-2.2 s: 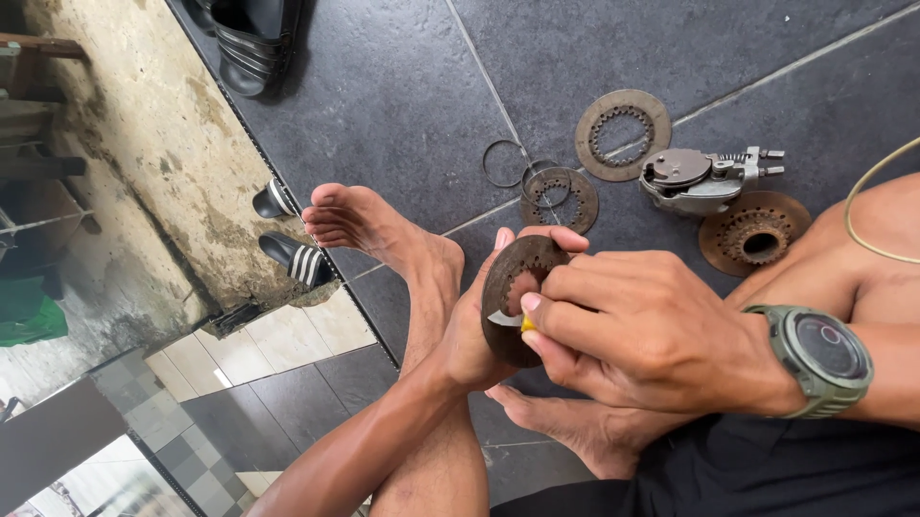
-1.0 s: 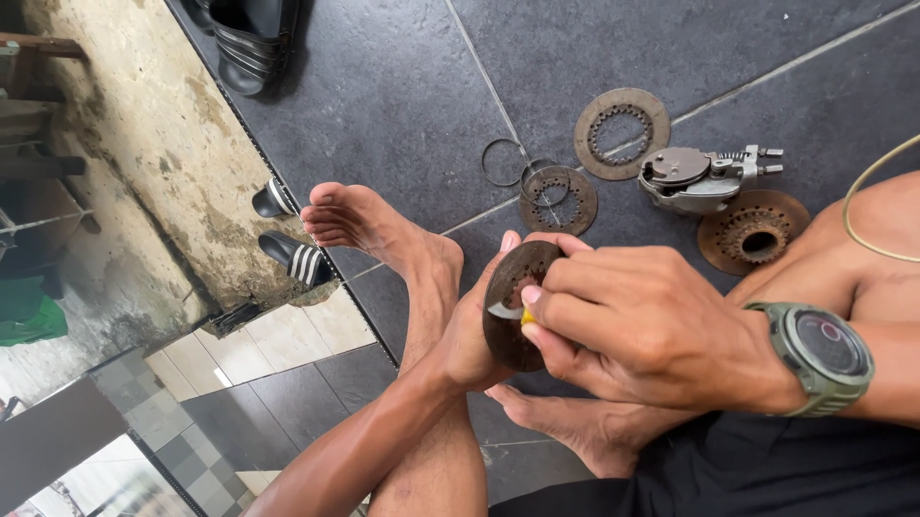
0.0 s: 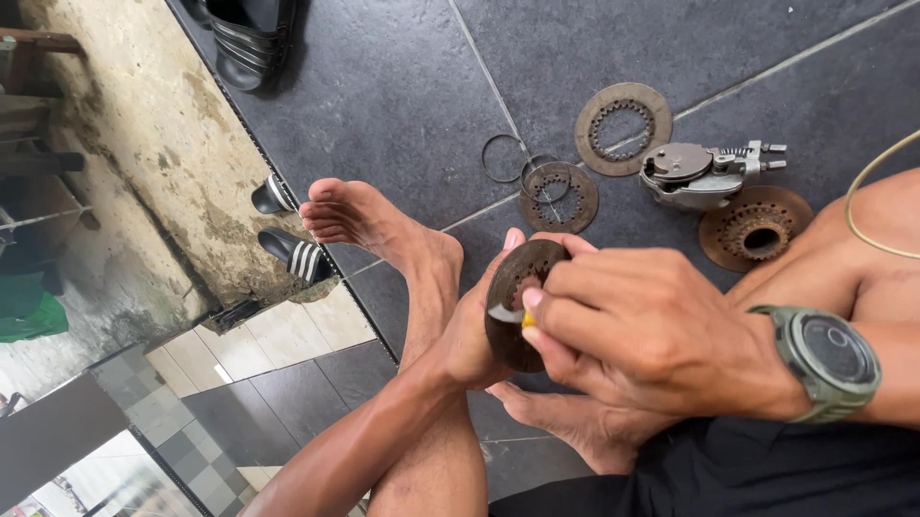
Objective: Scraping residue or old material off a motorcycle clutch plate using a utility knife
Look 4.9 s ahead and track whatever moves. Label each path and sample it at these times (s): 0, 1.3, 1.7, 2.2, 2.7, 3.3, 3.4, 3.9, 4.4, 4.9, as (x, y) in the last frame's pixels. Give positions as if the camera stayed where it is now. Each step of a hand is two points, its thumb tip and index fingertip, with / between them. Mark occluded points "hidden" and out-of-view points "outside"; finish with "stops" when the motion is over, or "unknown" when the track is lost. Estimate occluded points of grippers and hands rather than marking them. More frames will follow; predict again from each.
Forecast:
worn brown toothed clutch plate: (529, 304) (527, 308) (529, 309) (531, 309) (531, 311) (531, 307) (532, 308) (531, 309) (533, 309) (561, 331)
yellow utility knife: (530, 320) (530, 319) (530, 321) (530, 326) (531, 331) (532, 314) (530, 327) (530, 309) (536, 289) (607, 173)
left hand: (516, 232)/(591, 255) (514, 237)/(586, 258) (518, 235)/(591, 262) (523, 235)/(592, 268) (522, 236)/(591, 275) (519, 231)/(591, 263) (524, 232)/(591, 273) (521, 234)/(590, 263) (517, 233)/(589, 268) (539, 234)/(644, 281)
right hand: (538, 327)/(537, 317) (538, 333)/(532, 309) (543, 331)/(539, 313) (543, 338)/(539, 325) (544, 347)/(532, 328) (542, 325)/(542, 309) (543, 338)/(539, 328) (538, 320)/(543, 309) (544, 299)/(548, 283) (618, 199)/(621, 166)

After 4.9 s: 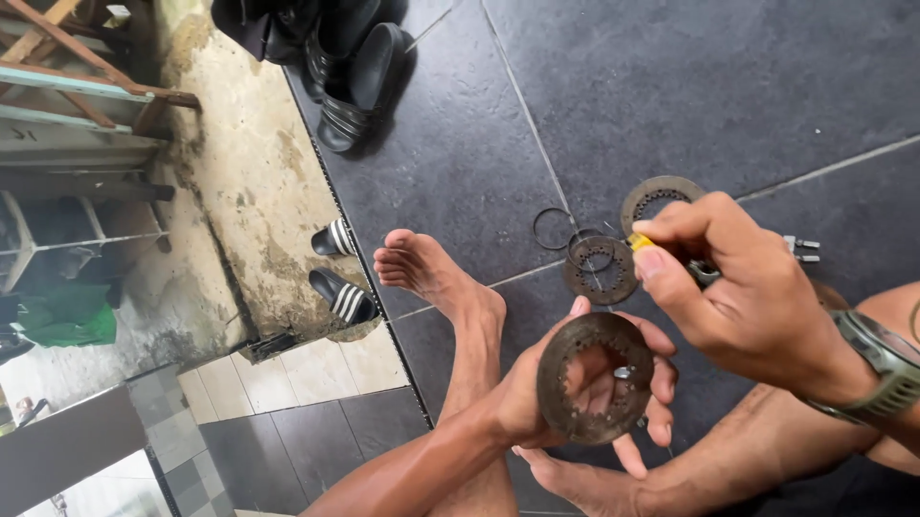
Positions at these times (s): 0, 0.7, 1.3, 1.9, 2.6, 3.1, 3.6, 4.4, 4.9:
worn brown toothed clutch plate: (594, 378) (583, 350) (556, 331) (556, 313) (585, 335) (593, 337) stops
yellow utility knife: (643, 244) (643, 220) (651, 208) (650, 239) (601, 297) (621, 294) (611, 304) (602, 303) (600, 306)
left hand: (579, 290)/(671, 340) (552, 271)/(648, 311) (514, 264)/(618, 276) (516, 254)/(611, 256) (554, 265)/(638, 289) (565, 268)/(656, 293) (569, 269)/(650, 300) (567, 271)/(641, 310) (569, 272)/(644, 309)
right hand: (651, 266)/(655, 240) (579, 254)/(625, 205) (629, 201)/(598, 175) (618, 248)/(630, 217) (588, 310)/(587, 287) (589, 303)/(608, 297) (582, 305)/(606, 309) (587, 307)/(615, 305) (587, 312)/(615, 309)

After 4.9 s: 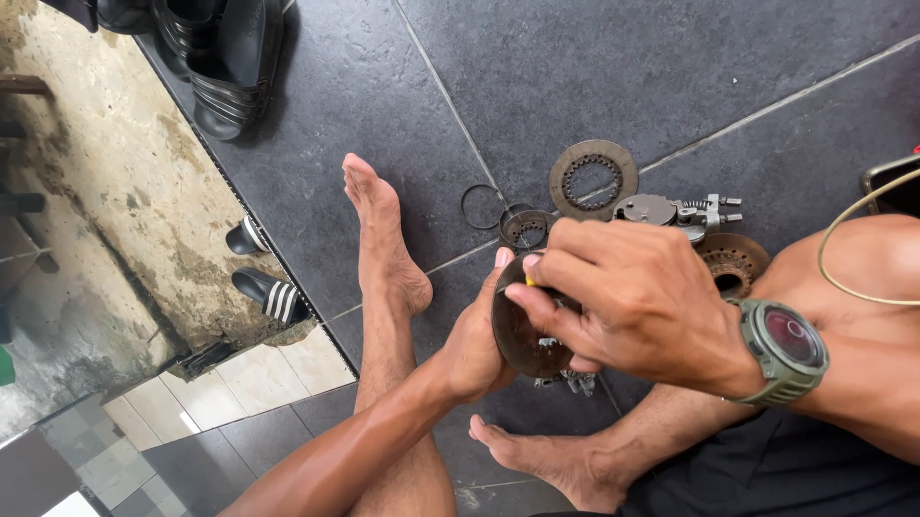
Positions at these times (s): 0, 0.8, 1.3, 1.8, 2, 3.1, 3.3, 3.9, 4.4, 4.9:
worn brown toothed clutch plate: (538, 314) (536, 319) (536, 317) (537, 319) (537, 317) (538, 330) (521, 313) (496, 275) (483, 275) (482, 278)
yellow utility knife: (536, 281) (538, 277) (536, 274) (537, 277) (537, 272) (594, 194) (590, 181) (591, 195) (573, 215) (577, 218)
left hand: (504, 246)/(584, 276) (504, 251)/(582, 291) (502, 248)/(585, 277) (503, 250)/(585, 279) (503, 246)/(589, 288) (510, 250)/(607, 276) (445, 236)/(595, 254) (419, 227)/(497, 189) (382, 235)/(487, 181) (409, 238)/(375, 160)
right hand: (523, 289)/(551, 283) (524, 280)/(556, 282) (522, 276)/(557, 279) (523, 279)/(558, 283) (523, 282)/(556, 282) (563, 218)/(549, 177) (555, 206)/(550, 178) (546, 203)/(552, 204) (533, 244)/(543, 235) (534, 250)/(543, 232)

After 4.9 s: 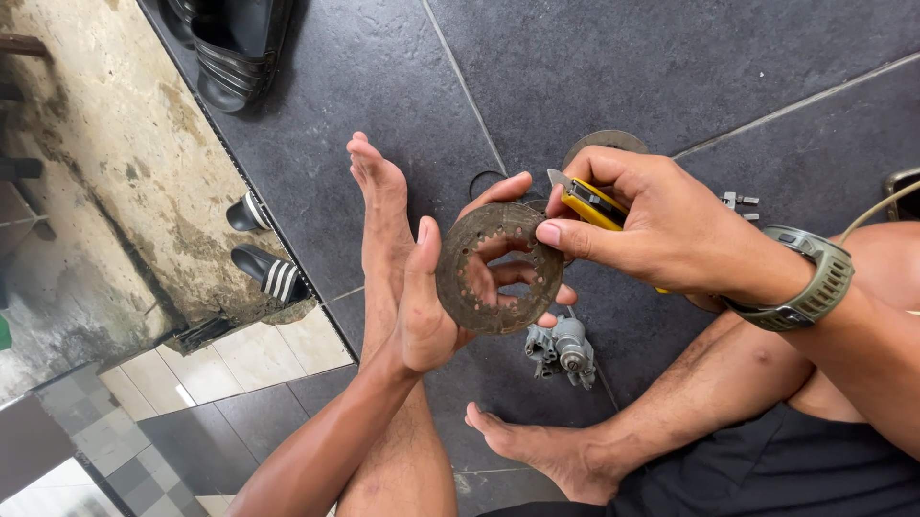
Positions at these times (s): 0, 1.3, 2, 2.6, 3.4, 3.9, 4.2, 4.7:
worn brown toothed clutch plate: (499, 267) (460, 269) (465, 269) stops
yellow utility knife: (599, 210) (565, 266) (543, 282) (536, 300) (536, 304) (537, 299) (539, 297) (541, 290)
left hand: (428, 222)/(394, 140) (378, 252)/(467, 175) (406, 246)/(475, 184) (406, 248)/(470, 191) (406, 249)/(473, 186) (399, 253)/(471, 193) (402, 251)/(472, 193) (407, 245)/(387, 141)
right hand: (553, 241)/(563, 223) (540, 280)/(565, 267) (533, 292)/(570, 286) (523, 306)/(556, 304) (527, 310)/(563, 313) (532, 304)/(564, 308) (533, 300)/(563, 305) (534, 291)/(568, 298)

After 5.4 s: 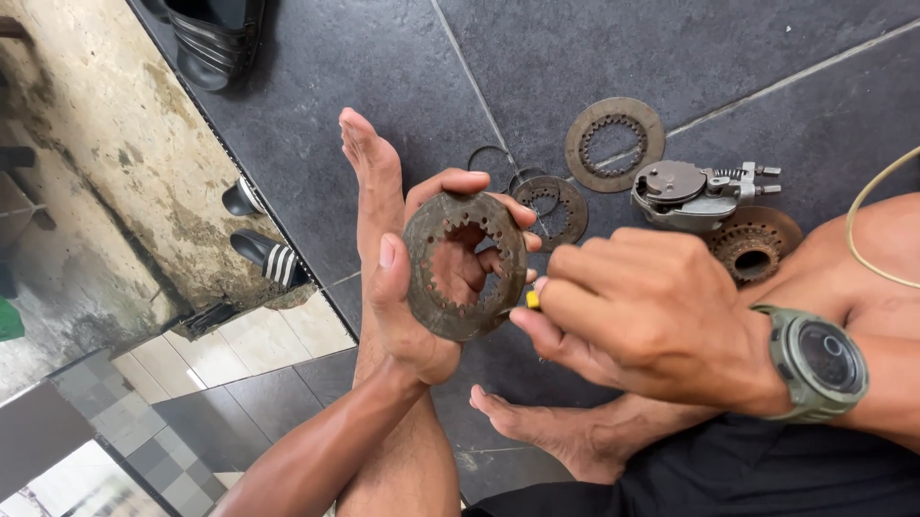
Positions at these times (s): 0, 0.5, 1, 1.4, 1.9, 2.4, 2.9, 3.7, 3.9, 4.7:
worn brown toothed clutch plate: (464, 264) (467, 258) (471, 260) (477, 260) (479, 261) (476, 259) (473, 256) (465, 255) (463, 250) (449, 250)
yellow utility knife: (535, 299) (542, 279) (539, 289) (539, 287) (539, 283) (539, 281) (545, 274) (542, 282) (543, 271) (605, 228)
left hand: (397, 240)/(361, 122) (400, 229)/(359, 117) (409, 230)/(357, 117) (415, 231)/(358, 121) (418, 236)/(361, 120) (417, 233)/(362, 120) (407, 224)/(362, 122) (382, 219)/(481, 172) (387, 216)/(480, 166) (359, 220)/(463, 157)
right hand: (525, 303)/(565, 310) (533, 282)/(566, 280) (529, 291)/(566, 294) (529, 291)/(568, 291) (532, 288)/(569, 289) (531, 286)/(569, 287) (537, 276)/(572, 276) (536, 281)/(575, 286) (538, 275)/(577, 279) (583, 237)/(594, 212)

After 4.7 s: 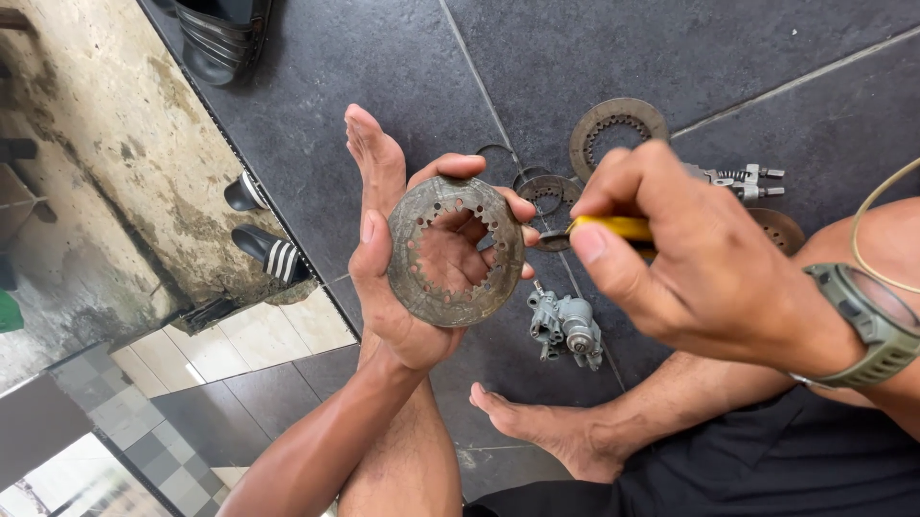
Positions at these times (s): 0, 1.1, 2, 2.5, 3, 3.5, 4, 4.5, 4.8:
worn brown toothed clutch plate: (454, 250) (463, 254) (462, 254) (465, 254) (469, 258) (466, 257) (477, 259) stops
yellow utility knife: (611, 230) (537, 293) (537, 294) (538, 295) (536, 295) (532, 299) (538, 291) stops
left hand: (365, 220)/(469, 158) (382, 218)/(485, 169) (376, 216)/(485, 170) (383, 217)/(490, 166) (401, 226)/(364, 113) (383, 231)/(484, 167) (413, 235)/(361, 115) stops
right hand: (589, 238)/(600, 214) (534, 296)/(558, 297) (534, 295)/(565, 303) (535, 297)/(563, 304) (532, 300)/(560, 304) (528, 302)/(551, 305) (531, 292)/(556, 301) (530, 289)/(550, 289) (533, 288)/(554, 289)

